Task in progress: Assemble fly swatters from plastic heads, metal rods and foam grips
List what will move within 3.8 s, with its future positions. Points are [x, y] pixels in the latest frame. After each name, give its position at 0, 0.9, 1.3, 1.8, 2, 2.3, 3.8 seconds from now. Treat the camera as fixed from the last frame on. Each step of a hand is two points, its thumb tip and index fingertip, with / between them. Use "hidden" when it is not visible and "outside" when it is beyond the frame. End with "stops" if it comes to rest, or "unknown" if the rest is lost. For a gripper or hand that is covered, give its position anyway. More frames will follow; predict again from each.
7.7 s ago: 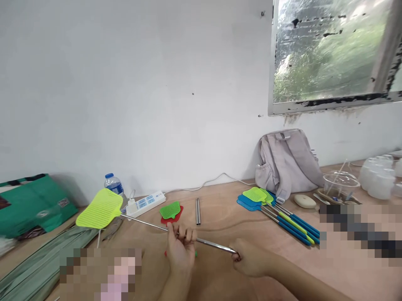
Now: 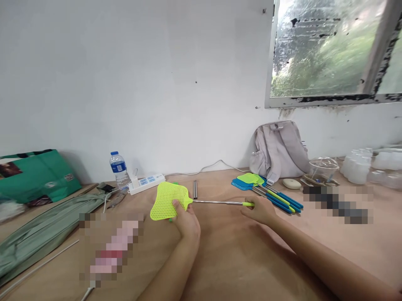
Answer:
lime-yellow fly swatter: [208, 201] [214, 199] [265, 187] [269, 189] stops
green foam grip: [181, 219] [181, 219] [181, 219] [181, 219] [181, 219] [181, 219] [207, 214]
telescopic metal rod: [196, 189] [196, 189] [196, 189] [196, 189] [196, 189] [196, 189] [234, 207]
right hand: [245, 209]/[251, 212] [241, 209]/[235, 203] [278, 192]/[276, 191] [221, 212]/[217, 210] [205, 199]/[197, 197] [199, 198]/[196, 198] [230, 202]/[224, 209]

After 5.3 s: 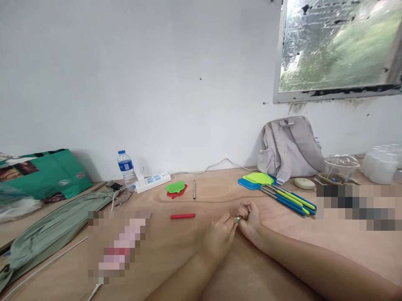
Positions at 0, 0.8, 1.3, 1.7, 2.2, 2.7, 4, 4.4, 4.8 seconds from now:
green swatter head: [175, 187] [175, 187] [176, 186] [172, 187] [188, 204] [195, 210] [197, 217] [197, 215] [192, 210]
green foam grip: [234, 222] [240, 216] [241, 217] [238, 216] [241, 215] [244, 209] [243, 214] [243, 214] hidden
telescopic metal rod: [239, 217] [233, 196] [232, 196] [231, 195] [235, 192] [228, 206] [228, 214] [229, 212] [228, 208]
left hand: [234, 224]/[237, 226] [162, 199]/[166, 191] [169, 197]/[177, 189] [170, 192]/[174, 188] [205, 198]/[202, 198] [212, 209]/[214, 207] [220, 219]/[219, 215] [222, 216]/[221, 215] [218, 211]/[218, 215]
right hand: [244, 201]/[250, 209] [230, 202]/[236, 208] [230, 203]/[235, 208] [230, 201]/[235, 208] [234, 195]/[230, 198] [238, 212]/[231, 209] [235, 218]/[231, 215] [234, 215]/[230, 212] [236, 209]/[234, 207]

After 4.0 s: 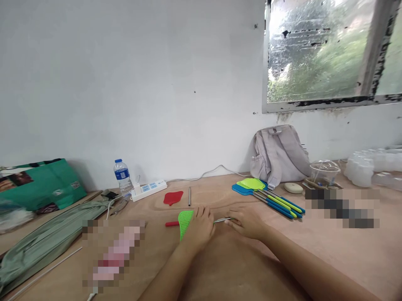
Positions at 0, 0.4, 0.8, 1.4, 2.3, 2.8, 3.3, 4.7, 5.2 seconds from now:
green swatter head: [192, 223] [192, 222] [186, 217] [173, 219] [153, 216] [127, 231] [107, 238] [114, 219] [94, 241]
green foam grip: [236, 220] [236, 219] hidden hidden [290, 203] [280, 206] [295, 210] [325, 205] [315, 207]
telescopic metal rod: [220, 220] [222, 218] [220, 213] [218, 210] [224, 208] [217, 214] [216, 221] [233, 209] [230, 218]
left hand: [214, 224]/[212, 221] [216, 222]/[215, 221] [211, 217]/[212, 221] [197, 215]/[195, 221] [199, 215]/[208, 211] [210, 220]/[209, 218] [180, 227]/[188, 230] [124, 205]/[121, 203] [103, 233]/[101, 219]
right hand: [228, 223]/[224, 221] [227, 221]/[224, 218] [229, 214]/[227, 213] [238, 207]/[236, 205] [245, 211]/[248, 208] [243, 209]/[244, 212] [261, 212]/[263, 218] [308, 202]/[310, 204] [307, 205]/[308, 207]

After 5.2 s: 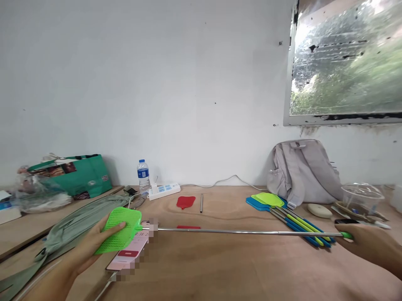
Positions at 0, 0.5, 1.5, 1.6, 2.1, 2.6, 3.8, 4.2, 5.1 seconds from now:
green swatter head: [120, 230] [156, 229] [195, 225] [195, 225] [191, 224] [215, 222] [269, 200] stops
green foam grip: [350, 237] [327, 229] [291, 229] [291, 226] [287, 222] [264, 233] [317, 233] stops
telescopic metal rod: [245, 232] [249, 228] [250, 226] [250, 224] [246, 221] [250, 229] [294, 216] stops
telescopic metal rod: [202, 203] [202, 203] [202, 203] [202, 203] [202, 203] [202, 203] [202, 203] [200, 203] [240, 188]
red foam grip: [188, 227] [188, 227] [188, 227] [188, 227] [188, 227] [188, 227] [191, 226] [191, 217] [223, 220]
left hand: [128, 224]/[125, 211] [166, 228]/[156, 213] [206, 226]/[191, 209] [205, 226]/[191, 210] [200, 225]/[186, 212] [229, 227]/[212, 202] [188, 230]/[193, 227] [192, 223]/[193, 220] [225, 229]/[227, 228]
right hand: [338, 234]/[339, 236] [312, 229]/[316, 234] [281, 227]/[290, 237] [282, 225]/[292, 235] [283, 222]/[291, 230] [260, 237]/[265, 242] [251, 241]/[246, 239] [202, 215]/[199, 209] [238, 206]/[238, 205]

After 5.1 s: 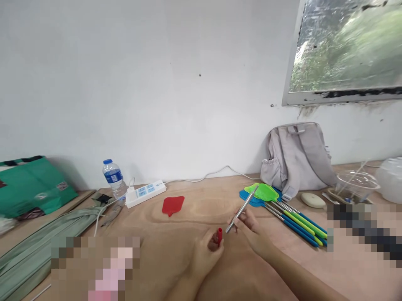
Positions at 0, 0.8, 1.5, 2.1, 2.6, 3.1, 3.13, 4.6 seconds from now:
telescopic metal rod: [242, 209] [234, 196] [241, 228] [242, 218] [241, 218] [240, 222] [240, 222] [234, 220]
red foam grip: [218, 236] [222, 229] [231, 243] [218, 244] [217, 245] [220, 249] [220, 249] [223, 238]
left hand: [220, 242]/[222, 240] [223, 233]/[227, 224] [227, 249]/[231, 235] [220, 245]/[222, 238] [220, 247]/[222, 238] [223, 250]/[226, 244] [224, 250]/[227, 244] [223, 239]/[224, 231]
right hand: [236, 219]/[235, 214] [230, 209]/[232, 208] [245, 206]/[249, 218] [255, 204]/[258, 216] [255, 205]/[257, 216] [251, 203]/[255, 215] [251, 204]/[255, 216] [225, 220]/[224, 229]

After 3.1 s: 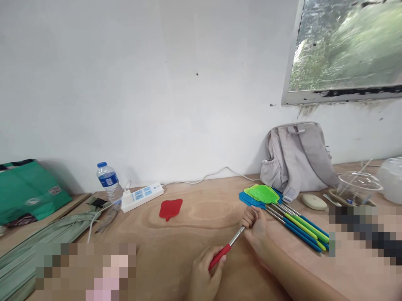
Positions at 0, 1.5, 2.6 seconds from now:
telescopic metal rod: [241, 232] [232, 229] [231, 225]
red foam grip: [219, 257] [222, 244] [249, 254]
left hand: [223, 258]/[227, 251] [222, 246]/[224, 236] unknown
right hand: [251, 207]/[256, 220] [224, 225]/[224, 234] [235, 233]/[230, 239]

